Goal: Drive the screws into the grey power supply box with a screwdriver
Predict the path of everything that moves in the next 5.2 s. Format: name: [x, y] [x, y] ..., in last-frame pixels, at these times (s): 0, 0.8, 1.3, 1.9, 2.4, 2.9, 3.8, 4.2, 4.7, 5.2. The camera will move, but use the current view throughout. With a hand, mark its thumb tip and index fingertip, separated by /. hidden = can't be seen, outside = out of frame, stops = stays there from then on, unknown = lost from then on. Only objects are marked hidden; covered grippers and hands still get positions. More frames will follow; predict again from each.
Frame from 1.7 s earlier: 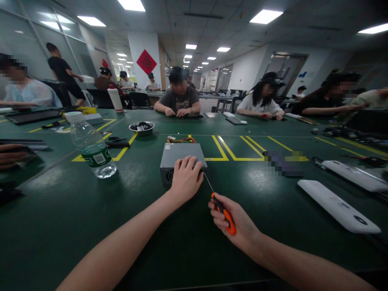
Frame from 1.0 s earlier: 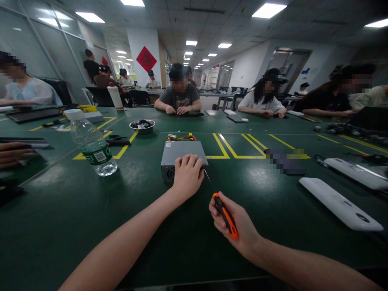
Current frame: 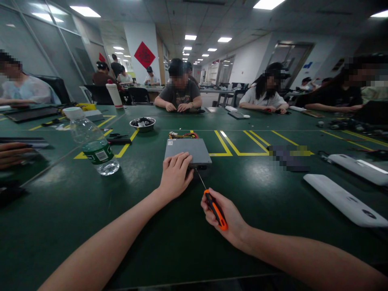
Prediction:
orange and black screwdriver: [213, 205] [210, 205] [214, 204] [209, 202] [203, 202] [205, 202] [204, 200] [210, 196] stops
left hand: [192, 169]/[193, 158] [196, 177]/[201, 173] [193, 174]/[203, 172] [198, 176]/[202, 174] [195, 174]/[201, 161] [191, 172]/[196, 159] [192, 171]/[195, 159] [194, 169]/[196, 160] stops
right hand: [208, 189]/[204, 200] [207, 190]/[199, 196] [206, 195]/[207, 195] [224, 232]/[214, 209] [207, 226]/[207, 229] [205, 230]/[202, 222] [211, 220]/[198, 215] [214, 209]/[201, 201] [210, 213]/[197, 208] [212, 211]/[200, 206]

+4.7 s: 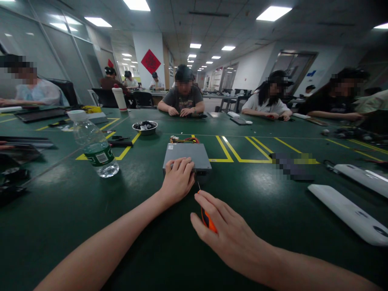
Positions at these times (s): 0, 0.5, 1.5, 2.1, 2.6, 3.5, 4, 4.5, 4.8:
orange and black screwdriver: [205, 208] [206, 206] [205, 202] [210, 205] [232, 200] [234, 198] [234, 197] [219, 208] [219, 208]
right hand: [206, 223]/[193, 217] [209, 221]/[197, 214] [203, 219]/[204, 214] [213, 218]/[208, 218] [234, 208]/[231, 207] [235, 205]/[233, 204] [235, 203]/[231, 202] [215, 223]/[210, 227] [220, 236]/[211, 224]

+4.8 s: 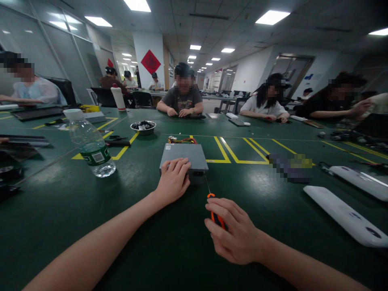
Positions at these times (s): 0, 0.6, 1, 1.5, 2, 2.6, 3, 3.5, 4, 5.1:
orange and black screwdriver: [215, 209] [221, 203] [225, 200] [221, 205] [219, 207] [221, 206] [219, 207] [218, 207] [221, 205] [216, 205]
left hand: [187, 176]/[192, 166] [188, 176]/[192, 166] [188, 176]/[192, 166] [187, 176]/[191, 166] [187, 176]/[192, 166] [190, 175]/[192, 166] [190, 174]/[191, 167] [190, 178]/[194, 166] [190, 186]/[204, 177] [190, 189]/[199, 184]
right hand: [215, 236]/[206, 225] [222, 219]/[215, 214] [223, 213]/[221, 207] [223, 215]/[214, 209] [217, 221]/[207, 216] [219, 218]/[211, 214] [217, 219]/[209, 215] [218, 218]/[211, 215] [220, 216]/[214, 212] [216, 218]/[211, 216]

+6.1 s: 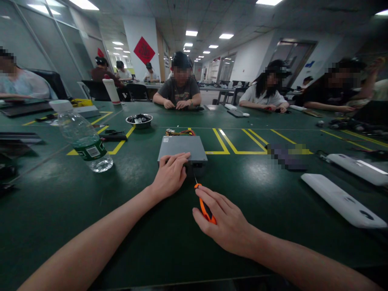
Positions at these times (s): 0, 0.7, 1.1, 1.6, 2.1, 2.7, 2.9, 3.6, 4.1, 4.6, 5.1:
right hand: [202, 217]/[193, 213] [202, 221]/[192, 213] [205, 217]/[195, 209] [197, 223]/[185, 218] [201, 219]/[194, 215] [200, 217]/[192, 214] [202, 215]/[199, 212] [204, 215]/[197, 212] [204, 217]/[195, 213] [207, 217]/[199, 208] [204, 215]/[202, 207]

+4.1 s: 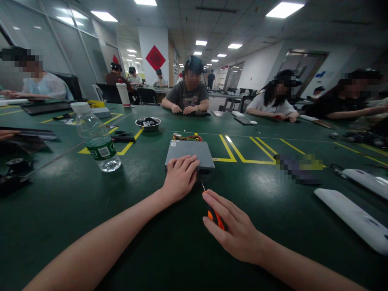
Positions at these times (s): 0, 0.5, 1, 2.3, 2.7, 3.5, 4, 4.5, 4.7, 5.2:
orange and black screwdriver: [211, 207] [213, 205] [215, 206] [213, 212] [217, 209] [204, 215] [205, 214] [205, 214] [206, 214] [224, 218]
right hand: [211, 227]/[202, 222] [215, 227]/[207, 217] [212, 225]/[210, 216] [214, 228]/[213, 214] [213, 214]/[213, 202] [196, 199]/[196, 206] [203, 197]/[195, 205] [202, 195]/[199, 205] [203, 194]/[198, 204] [220, 199]/[216, 211]

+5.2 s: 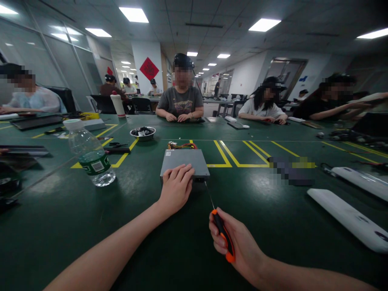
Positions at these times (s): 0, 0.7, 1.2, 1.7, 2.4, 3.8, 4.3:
left hand: [190, 181]/[196, 172] [191, 181]/[196, 171] [191, 181]/[196, 171] [191, 181]/[196, 172] [191, 195]/[202, 185] [195, 196]/[206, 181] [194, 196]/[207, 181]

